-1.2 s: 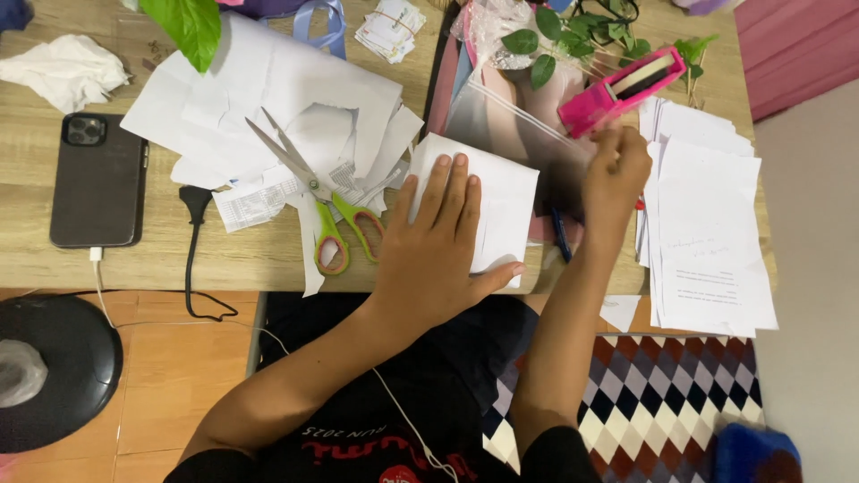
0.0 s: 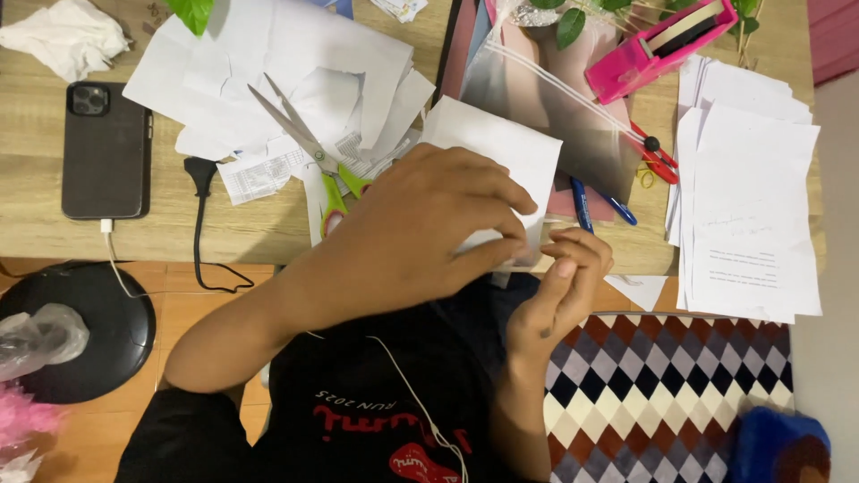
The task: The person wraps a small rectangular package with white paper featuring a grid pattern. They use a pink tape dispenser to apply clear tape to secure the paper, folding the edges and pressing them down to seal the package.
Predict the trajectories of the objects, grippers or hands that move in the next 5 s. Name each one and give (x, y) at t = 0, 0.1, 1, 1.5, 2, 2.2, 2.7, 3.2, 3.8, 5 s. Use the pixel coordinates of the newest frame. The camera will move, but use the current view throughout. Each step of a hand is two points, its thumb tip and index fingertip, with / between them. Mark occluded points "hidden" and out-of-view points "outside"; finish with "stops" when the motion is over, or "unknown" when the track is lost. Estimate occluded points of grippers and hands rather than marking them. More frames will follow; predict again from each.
piece of clear tape: (533, 251) (529, 242) (519, 230) (517, 228) (515, 226) (513, 225) (509, 223) (508, 223) (507, 223) hidden
left hand: (526, 250)/(520, 250) (525, 224)/(513, 229) (521, 199)/(505, 214) (521, 199)/(500, 216) (518, 193)/(495, 214) (515, 190)/(498, 209) (520, 197)/(506, 206) (518, 194)/(500, 207) (518, 195)/(499, 209) (515, 269)/(495, 230)
right hand: (570, 262)/(541, 251) (546, 263)/(533, 248) (505, 248)/(511, 244) (506, 247)/(500, 240) (509, 247)/(495, 231) (509, 248)/(495, 232) (508, 248)/(494, 233) (506, 249)/(493, 233) (507, 248)/(492, 235) (505, 266)/(495, 244)

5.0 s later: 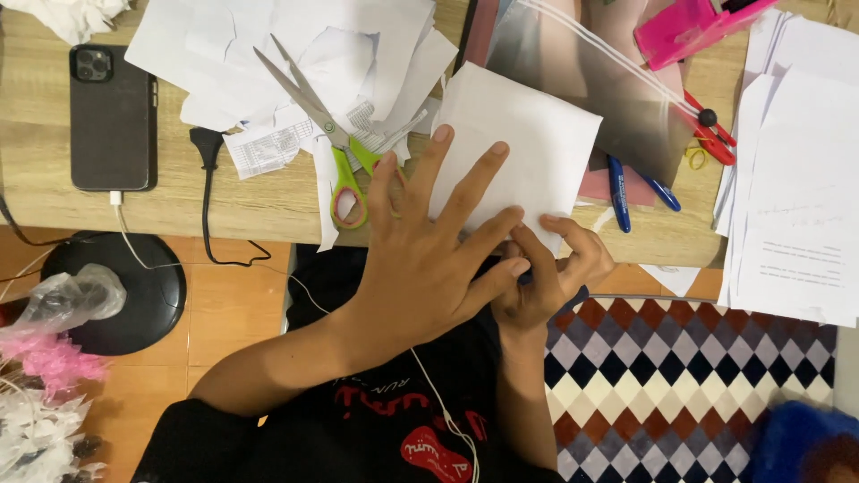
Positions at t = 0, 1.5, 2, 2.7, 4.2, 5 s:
white paper-wrapped package: (514, 158) (511, 159) (510, 152) (504, 155) (496, 157) (496, 157)
left hand: (532, 260)/(512, 213) (579, 279)/(525, 183) (552, 244)/(520, 174) (554, 279)/(519, 217) outside (674, 27)/(628, 39)
right hand: (522, 254)/(513, 227) (524, 236)/(521, 230) (519, 231)/(525, 232) (512, 233)/(508, 237) (696, 15)/(709, 32) (689, 16)/(703, 33)

